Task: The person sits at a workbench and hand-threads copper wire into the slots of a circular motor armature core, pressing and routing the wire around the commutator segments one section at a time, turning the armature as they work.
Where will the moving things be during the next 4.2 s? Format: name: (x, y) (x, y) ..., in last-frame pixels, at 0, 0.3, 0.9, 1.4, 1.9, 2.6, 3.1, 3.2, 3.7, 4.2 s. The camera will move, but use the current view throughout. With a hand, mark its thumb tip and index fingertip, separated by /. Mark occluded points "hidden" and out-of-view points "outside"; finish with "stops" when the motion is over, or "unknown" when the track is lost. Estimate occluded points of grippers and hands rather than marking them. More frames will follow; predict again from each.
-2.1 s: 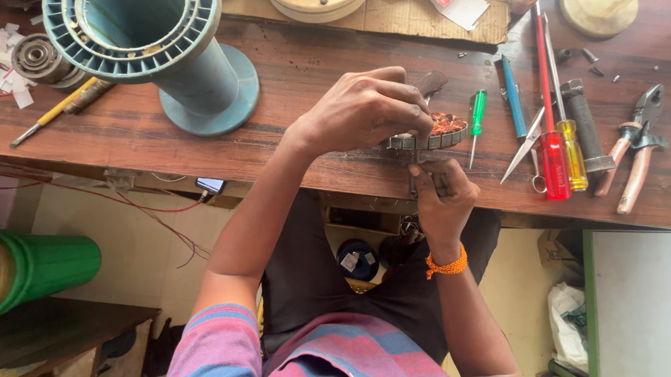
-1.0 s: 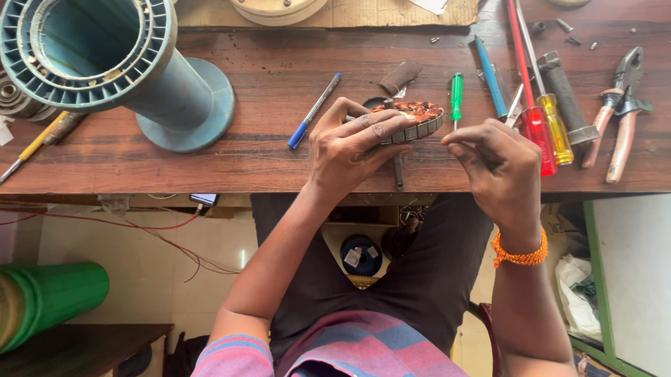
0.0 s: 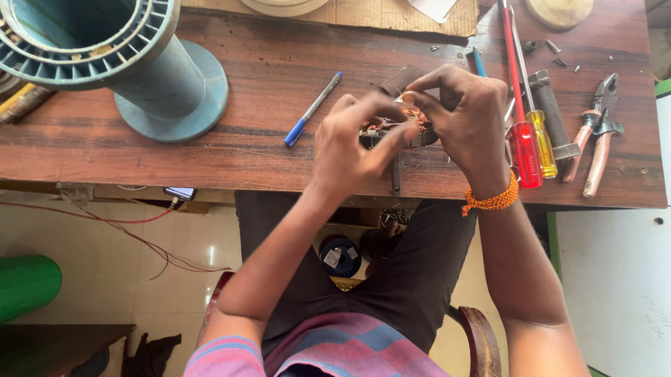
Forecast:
round motor armature with copper windings: (398, 128) (402, 128) (407, 130) (412, 130) (403, 130) (402, 128) (412, 127) (413, 127) (433, 128) (419, 128)
thin copper wire: (403, 97) (411, 94) (398, 157) (446, 150) (430, 108) (422, 108) (403, 157) (405, 158) (432, 154) (448, 146)
left hand: (418, 133)/(407, 116) (422, 107)/(419, 92) (395, 129)/(408, 116) (416, 149)/(425, 117) (413, 153)/(420, 121) (408, 116)/(414, 113) (394, 128)/(405, 120) (400, 127)/(404, 120) (435, 163)/(435, 115) (419, 154)/(427, 116)
right hand: (407, 92)/(414, 82) (412, 87)/(425, 81) (396, 164)/(406, 172) (449, 151)/(453, 148) (433, 106)/(440, 103) (426, 105)/(441, 106) (402, 162)/(414, 171) (404, 165)/(414, 170) (430, 158)/(435, 160) (455, 148)/(459, 143)

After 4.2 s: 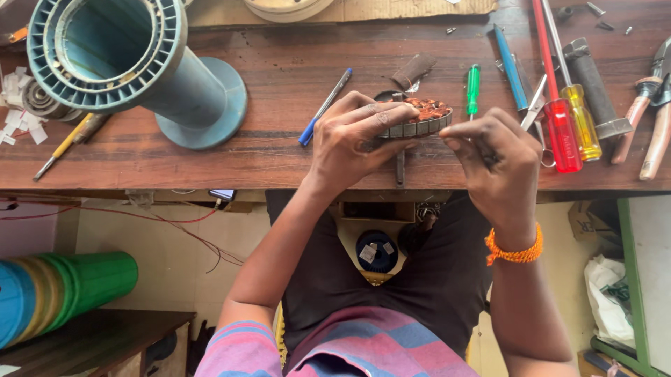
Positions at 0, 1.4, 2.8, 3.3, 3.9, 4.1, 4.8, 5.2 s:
round motor armature with copper windings: (409, 118) (388, 123) (403, 118) (408, 107) (393, 89) (398, 86) (413, 98) (419, 90)
thin copper wire: (439, 134) (399, 91) (423, 139) (435, 124) (402, 54) (411, 56) (403, 140) (419, 144)
left hand: (413, 145)/(414, 106) (405, 119)/(392, 99) (412, 143)/(407, 106) (416, 133)/(409, 100) (417, 118)/(407, 78) (413, 90)/(402, 66) (395, 109)/(400, 96) (411, 116)/(419, 88)
right hand: (447, 136)/(450, 131) (398, 87)/(415, 80) (423, 140)/(431, 150) (439, 122)/(445, 119) (409, 52)/(414, 45) (416, 52)/(427, 47) (404, 141)/(415, 146) (420, 149)/(430, 156)

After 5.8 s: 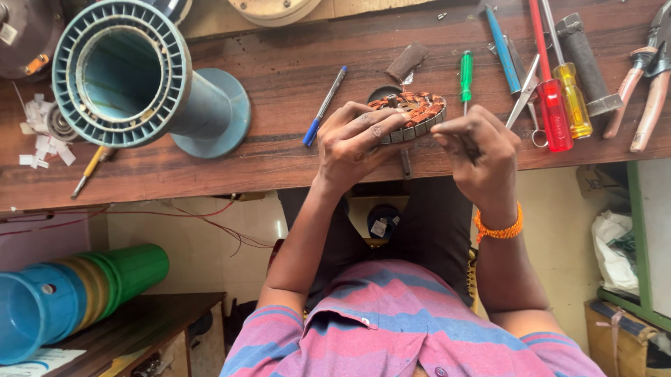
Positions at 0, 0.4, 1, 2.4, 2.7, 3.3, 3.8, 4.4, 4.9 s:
round motor armature with copper windings: (406, 116) (378, 125) (377, 123) (391, 122) (399, 120) (389, 122) (387, 123) (392, 120) (393, 121)
thin copper wire: (431, 130) (397, 121) (391, 107) (415, 149) (419, 138) (396, 104) (383, 150) (410, 151) (408, 126)
left hand: (406, 142)/(404, 113) (391, 148)/(388, 117) (393, 147)/(383, 113) (397, 150)/(394, 117) (403, 143)/(398, 117) (402, 125)/(393, 103) (371, 135)/(374, 121) (395, 152)/(398, 116) (404, 143)/(396, 118)
right hand: (441, 132)/(442, 129) (407, 120)/(407, 110) (393, 105)/(397, 98) (413, 150)/(420, 154) (427, 138)/(430, 134) (398, 104)/(413, 95) (384, 154)/(394, 150) (410, 153)/(416, 156) (420, 124)/(421, 124)

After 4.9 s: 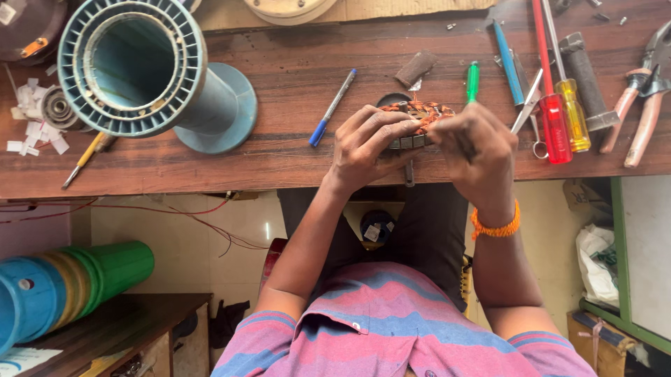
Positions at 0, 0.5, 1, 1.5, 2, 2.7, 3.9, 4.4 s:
thin copper wire: (426, 130) (414, 106) (400, 153) (427, 156) (442, 144) (427, 123) (392, 156) (398, 156)
left hand: (419, 147)/(415, 121) (413, 124)/(406, 99) (392, 132)/(397, 121) (405, 157)/(406, 118) (425, 148)/(419, 119) (421, 149)/(411, 121) (388, 138)/(396, 129) (384, 139)/(393, 128)
right hand: (438, 129)/(439, 129) (418, 103)/(435, 99) (405, 155)/(411, 154) (426, 158)/(435, 166) (449, 144)/(456, 141) (435, 120)/(441, 120) (393, 160)/(402, 161) (400, 158)/(408, 159)

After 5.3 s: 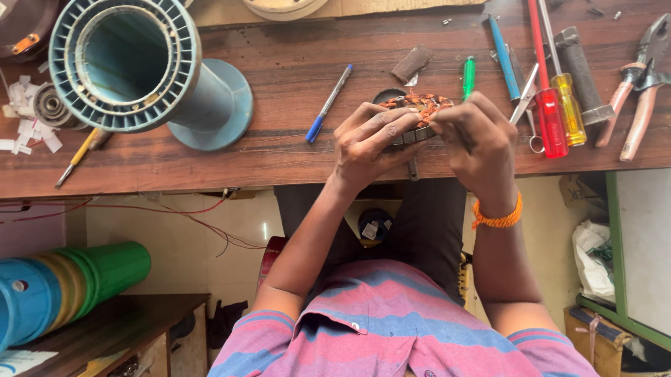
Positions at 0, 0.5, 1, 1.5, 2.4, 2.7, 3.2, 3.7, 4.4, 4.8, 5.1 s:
thin copper wire: (429, 119) (414, 104) (411, 136) (410, 154) (425, 113) (409, 108) (409, 134) (400, 161) (432, 148) (445, 142) (427, 113)
left hand: (421, 138)/(416, 113) (420, 148)/(412, 107) (403, 119)/(405, 109) (398, 153)/(400, 116) (415, 143)/(417, 116) (413, 148)/(407, 114) (401, 124)/(407, 113) (385, 125)/(398, 120) (429, 151)/(431, 112) (429, 145)/(428, 115) (426, 148)/(423, 119)
right hand: (436, 120)/(439, 118) (415, 101)/(432, 97) (410, 136)/(425, 134) (410, 154)/(415, 157) (438, 115)/(434, 110) (412, 105)/(424, 100) (408, 134)/(422, 132) (397, 163)/(408, 171) (430, 150)/(430, 151) (453, 141)/(455, 139) (436, 110)/(438, 112)

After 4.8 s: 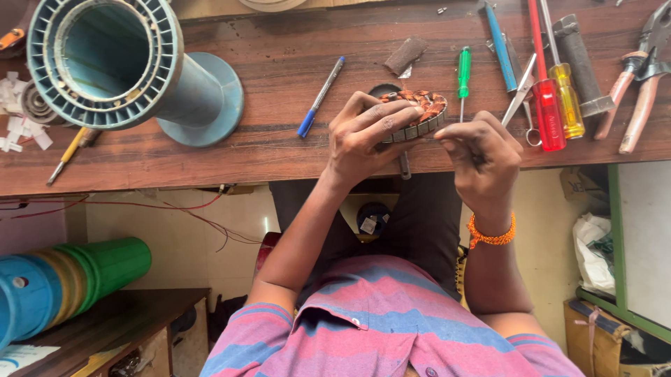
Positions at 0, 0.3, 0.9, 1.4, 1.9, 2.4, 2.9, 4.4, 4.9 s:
round motor armature with copper windings: (409, 116) (396, 118) (396, 117) (397, 116) (394, 119) (402, 119) (392, 123) (399, 119) (391, 121)
thin copper wire: (434, 136) (415, 106) (406, 93) (390, 153) (416, 147) (421, 140) (406, 102) (441, 143) (414, 115)
left hand: (419, 140)/(416, 108) (416, 143)/(411, 113) (407, 110)/(413, 85) (384, 123)/(388, 116) (395, 152)/(395, 114) (408, 145)/(409, 113) (405, 122)/(404, 94) (404, 145)/(411, 113) (404, 144)/(410, 112)
right hand: (443, 136)/(445, 133) (424, 104)/(426, 106) (409, 88)/(425, 85) (387, 155)/(399, 164) (415, 150)/(426, 160) (430, 141)/(432, 138) (409, 100)/(428, 96) (443, 143)/(447, 144) (424, 112)/(424, 113)

